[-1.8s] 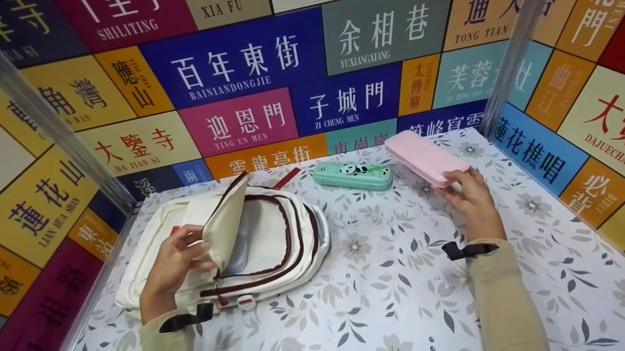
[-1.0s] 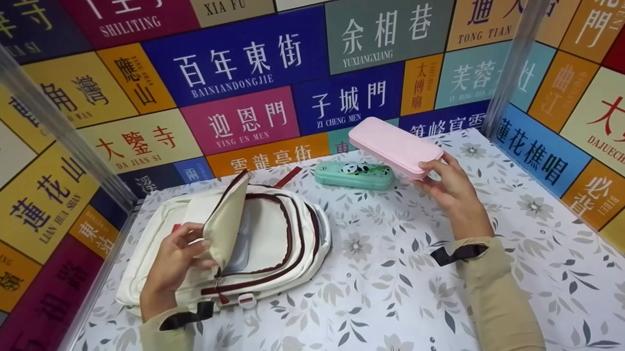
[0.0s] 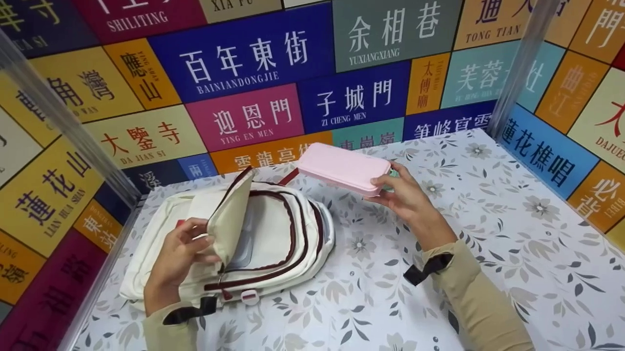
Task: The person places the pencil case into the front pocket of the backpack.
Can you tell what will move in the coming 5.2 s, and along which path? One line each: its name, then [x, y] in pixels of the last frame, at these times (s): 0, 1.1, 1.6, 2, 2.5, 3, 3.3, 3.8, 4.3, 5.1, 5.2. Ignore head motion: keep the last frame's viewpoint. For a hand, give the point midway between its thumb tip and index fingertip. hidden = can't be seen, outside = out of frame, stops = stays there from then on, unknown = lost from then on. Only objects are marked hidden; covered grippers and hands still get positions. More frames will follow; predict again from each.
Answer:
pink pencil case: [344, 169] [278, 222] [271, 227] [260, 230] [245, 236] stops
right hand: [385, 167] [325, 203] [313, 206] [294, 214] [259, 223] [262, 226] [261, 225] [252, 228] [252, 228] [290, 201] [302, 196]

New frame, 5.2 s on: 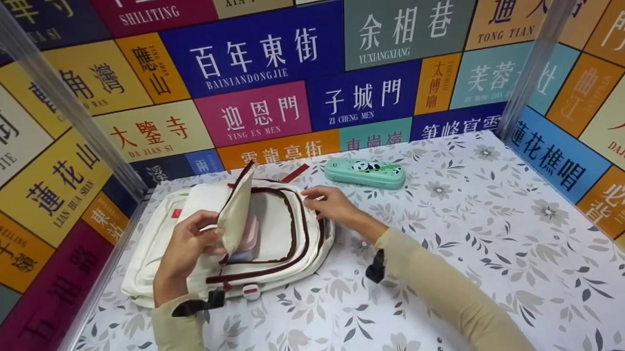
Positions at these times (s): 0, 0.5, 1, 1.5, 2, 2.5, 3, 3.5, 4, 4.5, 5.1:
mint green panda pencil case: [364, 173] [364, 173] [364, 173] [367, 173] [366, 172] [365, 173] [354, 174] [325, 169] [298, 183] [289, 191] [281, 193]
right hand: [308, 193] [367, 170] [400, 157] [402, 161] [402, 163] [401, 167] [394, 164] [369, 158] [340, 168] [331, 171] [320, 173]

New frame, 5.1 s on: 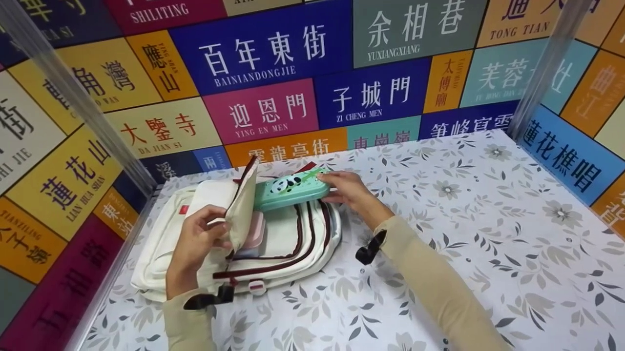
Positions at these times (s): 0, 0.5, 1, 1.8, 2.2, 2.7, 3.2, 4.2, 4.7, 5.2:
mint green panda pencil case: [287, 190] [285, 191] [285, 192] [284, 193] [282, 193] [273, 193] [272, 195] [263, 198] stops
left hand: [235, 217] [237, 219] [241, 223] [231, 222] [228, 223] [228, 224] [228, 225] [227, 228] stops
right hand: [327, 171] [324, 173] [324, 175] [324, 175] [320, 176] [299, 178] [301, 183] [283, 194] [279, 198] [279, 199]

